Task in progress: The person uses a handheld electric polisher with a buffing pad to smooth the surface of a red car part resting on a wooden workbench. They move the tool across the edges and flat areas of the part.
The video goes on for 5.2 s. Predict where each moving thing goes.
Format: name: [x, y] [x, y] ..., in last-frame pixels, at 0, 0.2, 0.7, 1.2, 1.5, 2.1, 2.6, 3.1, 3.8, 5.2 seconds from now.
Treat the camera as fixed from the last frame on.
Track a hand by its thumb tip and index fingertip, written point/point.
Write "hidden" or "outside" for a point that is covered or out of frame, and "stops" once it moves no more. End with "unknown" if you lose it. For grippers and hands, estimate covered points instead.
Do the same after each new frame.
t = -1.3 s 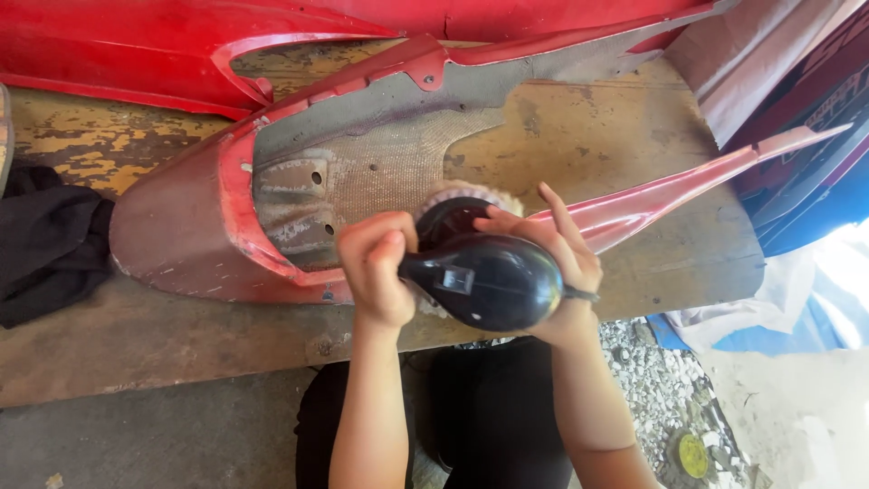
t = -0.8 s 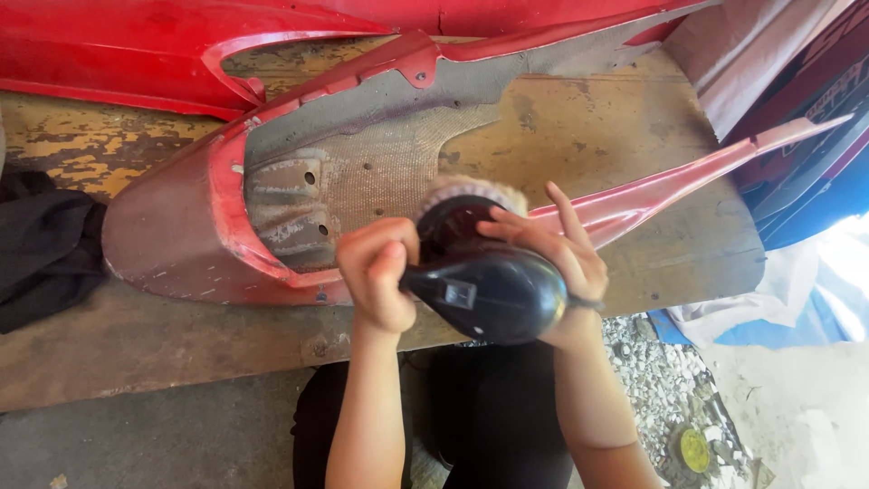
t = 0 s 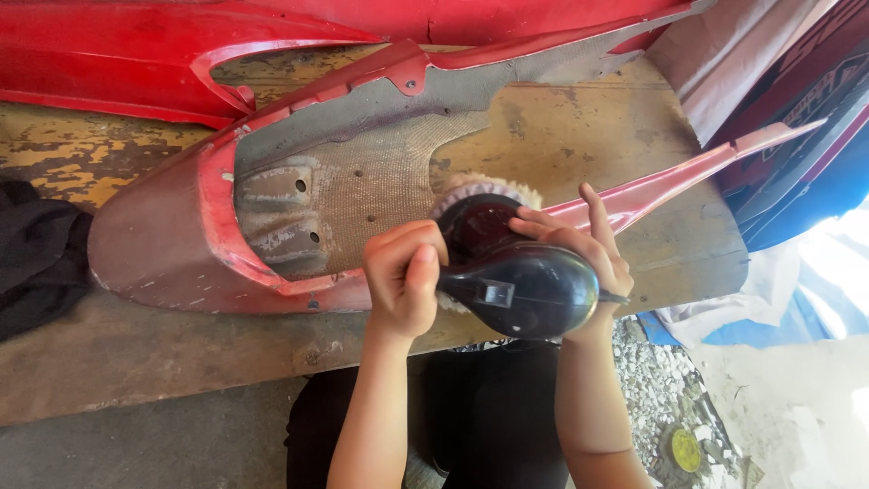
black electric polisher with buffing pad: [505, 272] [489, 269] [512, 264] [536, 251] [566, 263] [558, 238] [560, 231] [544, 229] [518, 221] [546, 258]
left hand: [438, 249]/[432, 269] [418, 245]/[409, 263] [435, 239]/[424, 263] [473, 197]/[466, 232] [516, 201]/[503, 234] [515, 164]/[514, 201] [499, 158]/[515, 185] [467, 161]/[479, 194] [431, 149]/[441, 193] [467, 189]/[464, 230]
right hand: [529, 248]/[546, 241] [509, 255]/[526, 238] [532, 237]/[541, 230] [514, 278]/[575, 210] [529, 282]/[584, 225] [538, 259]/[613, 193] [527, 250]/[617, 187] [516, 241]/[586, 194] [491, 244]/[564, 177] [512, 286]/[578, 219]

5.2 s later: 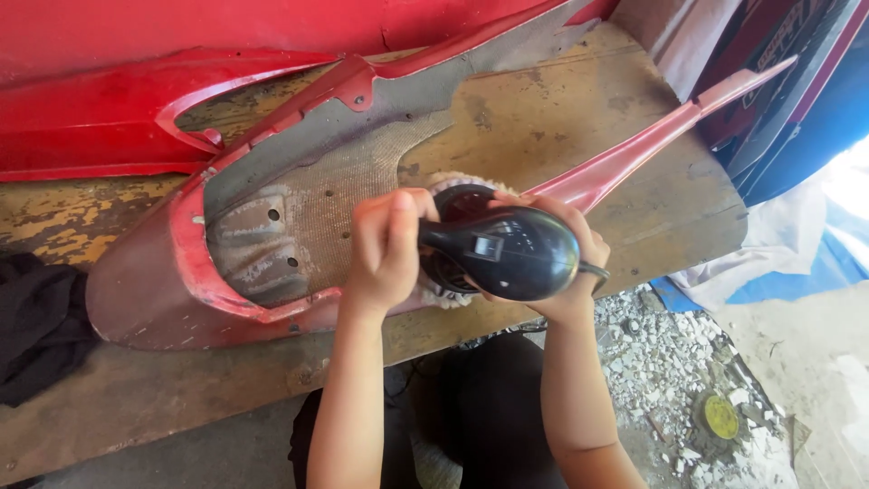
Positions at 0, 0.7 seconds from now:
left hand: [406, 195]/[418, 233] [436, 198]/[444, 218]
right hand: [473, 279]/[526, 203] [482, 270]/[544, 201]

